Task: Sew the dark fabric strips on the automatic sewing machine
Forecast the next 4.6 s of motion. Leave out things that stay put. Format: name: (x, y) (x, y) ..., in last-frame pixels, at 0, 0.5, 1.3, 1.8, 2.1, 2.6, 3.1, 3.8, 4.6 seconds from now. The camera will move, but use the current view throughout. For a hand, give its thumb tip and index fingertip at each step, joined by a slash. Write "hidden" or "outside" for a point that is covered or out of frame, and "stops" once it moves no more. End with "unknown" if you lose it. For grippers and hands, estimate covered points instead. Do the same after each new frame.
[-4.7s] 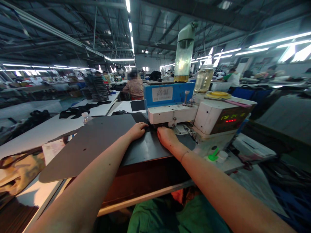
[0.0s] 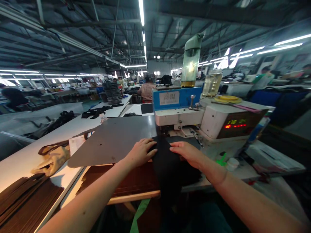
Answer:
dark fabric strip: (168, 172) (172, 168) (171, 168) (172, 167) (172, 167) (171, 163) (169, 159) (165, 150) (163, 145)
left hand: (156, 149)/(157, 142) (159, 145)/(160, 138) stops
right hand: (169, 150)/(165, 150) (166, 138)/(164, 137) (166, 136)/(162, 134) stops

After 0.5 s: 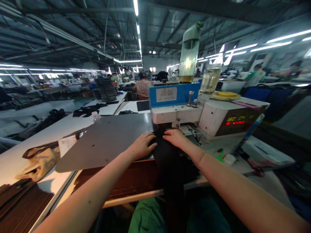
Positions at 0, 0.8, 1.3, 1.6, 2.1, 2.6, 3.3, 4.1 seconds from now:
dark fabric strip: (170, 168) (169, 168) (170, 167) (170, 167) (169, 163) (167, 158) (163, 150) (161, 144)

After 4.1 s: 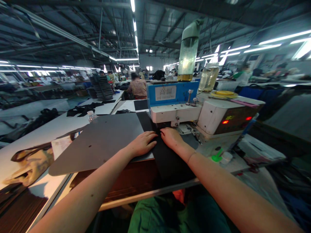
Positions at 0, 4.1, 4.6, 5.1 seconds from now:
dark fabric strip: (160, 144) (143, 180) (141, 173) (141, 173)
dark fabric strip: hidden hidden outside (142, 170)
right hand: (162, 132)/(160, 133) (178, 178)/(173, 172) unknown

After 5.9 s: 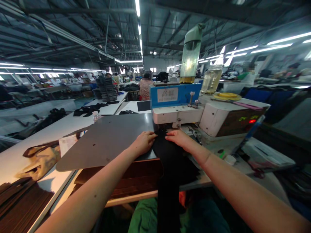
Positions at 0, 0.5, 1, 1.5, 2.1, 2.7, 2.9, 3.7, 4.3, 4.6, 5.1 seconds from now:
dark fabric strip: (169, 170) (169, 170) (169, 171) (168, 170) (170, 168) (169, 161) (168, 158) (164, 149) (163, 146) (160, 140) (155, 131)

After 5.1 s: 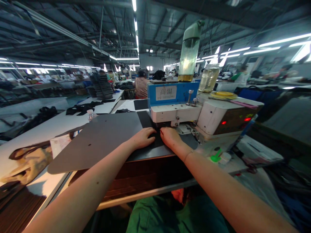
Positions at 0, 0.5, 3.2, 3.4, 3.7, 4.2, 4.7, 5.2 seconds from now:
dark fabric strip: (153, 129) (148, 122) (142, 175) (143, 175) (139, 175) (142, 168) stops
dark fabric strip: hidden hidden hidden outside outside outside (128, 184) (162, 154)
left hand: (154, 138)/(157, 134) (149, 130)/(153, 127) outside outside unknown
right hand: (161, 131)/(161, 133) (161, 130)/(160, 132) (172, 174)/(169, 170) (174, 174)/(171, 169) (173, 173)/(170, 164) unknown

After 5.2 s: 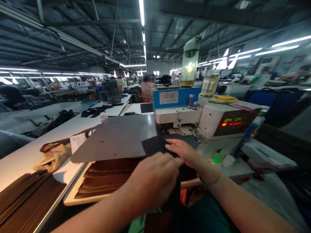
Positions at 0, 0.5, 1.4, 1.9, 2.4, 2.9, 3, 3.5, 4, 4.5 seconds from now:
dark fabric strip: (163, 149) (172, 161) (171, 162) (170, 161) (170, 160) (169, 155) (169, 153) (167, 150) (165, 147) (164, 143)
left hand: (175, 170)/(182, 162) (160, 143)/(160, 138) (159, 141)/(161, 136) stops
right hand: (164, 146)/(162, 141) (168, 141)/(165, 140) (165, 134)/(163, 133) stops

